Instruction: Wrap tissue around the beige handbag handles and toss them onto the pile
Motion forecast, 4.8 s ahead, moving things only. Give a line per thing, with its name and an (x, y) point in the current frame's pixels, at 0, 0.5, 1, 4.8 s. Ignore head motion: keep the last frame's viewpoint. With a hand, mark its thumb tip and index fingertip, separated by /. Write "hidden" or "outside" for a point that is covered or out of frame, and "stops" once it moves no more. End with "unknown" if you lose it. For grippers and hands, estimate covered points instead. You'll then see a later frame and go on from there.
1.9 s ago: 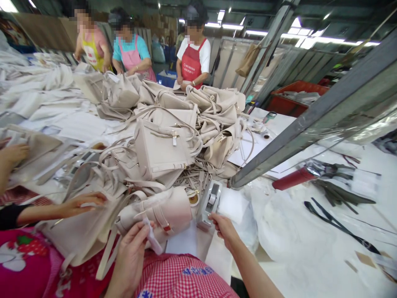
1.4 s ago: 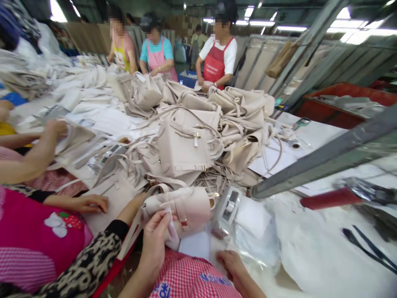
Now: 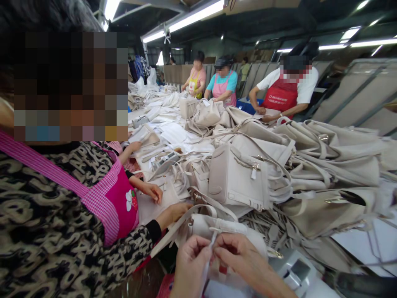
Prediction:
beige handbag: (226, 240) (226, 244) (227, 247) (263, 45)
white tissue strip: (208, 261) (209, 283) (215, 274) hidden
left hand: (214, 248)/(213, 252) (217, 259)/(211, 253) (220, 269)/(216, 261) (238, 108)/(231, 99)

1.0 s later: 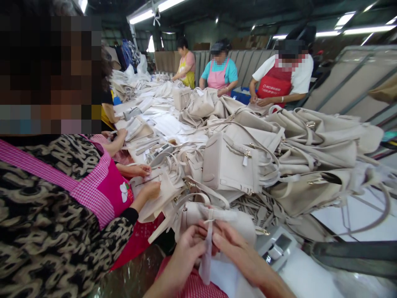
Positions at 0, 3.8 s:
beige handbag: (218, 228) (255, 23)
left hand: (212, 246)/(208, 240) (229, 95)/(223, 85)
right hand: (215, 235)/(206, 218) outside/(295, 9)

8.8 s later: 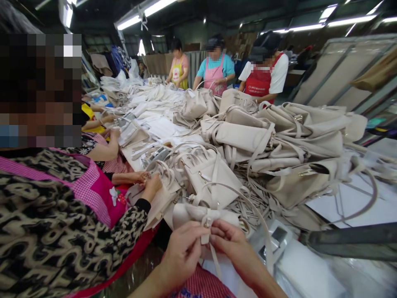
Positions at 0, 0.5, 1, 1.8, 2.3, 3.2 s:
left hand: (202, 240)/(214, 241) (203, 240)/(197, 238) unknown
right hand: (206, 237)/(203, 230) (202, 232)/(201, 223) (207, 251)/(204, 224) (206, 242)/(207, 233) (210, 247)/(214, 250) (219, 273)/(213, 275)

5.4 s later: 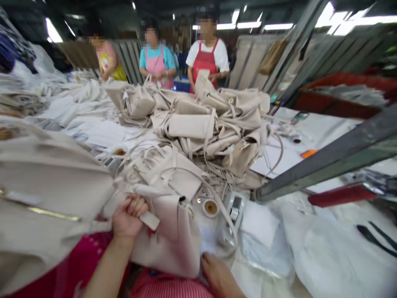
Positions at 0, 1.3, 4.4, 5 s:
beige handbag: (166, 232) (169, 248) (161, 258) (156, 260)
left hand: (134, 202)/(131, 202) (157, 207)/(160, 200) (138, 253)/(137, 254) (143, 258)/(141, 263)

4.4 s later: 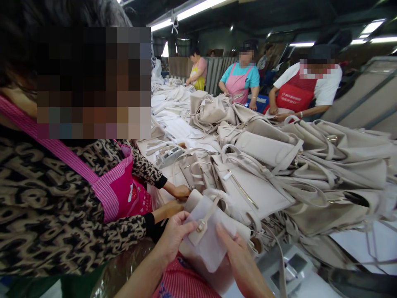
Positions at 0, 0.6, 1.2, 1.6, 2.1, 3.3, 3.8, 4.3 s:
beige handbag: (214, 240) (211, 239) (213, 241) (216, 241) (212, 233) (210, 242) (213, 240) (220, 233)
white tissue sheet: (210, 236) (209, 232) (211, 238) (225, 231) (235, 238) (210, 234) stops
left hand: (200, 223)/(193, 224) (201, 229)/(196, 232) (209, 219)/(201, 231) (221, 219)/(212, 227) (230, 220)/(226, 221) (217, 217)/(214, 220) (212, 217)/(213, 218) (215, 219)/(208, 214)

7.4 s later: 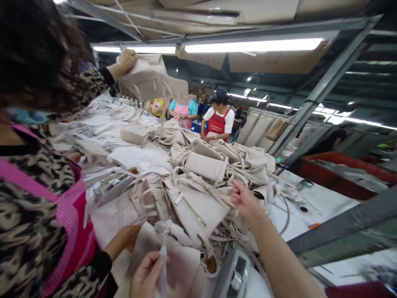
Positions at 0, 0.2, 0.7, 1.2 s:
beige handbag: hidden (162, 287) outside (169, 283)
white tissue sheet: hidden (164, 270) (161, 264) (161, 290)
right hand: (228, 181)/(230, 187) (194, 245)/(192, 255) (159, 263)/(170, 278) (165, 259)/(170, 273)

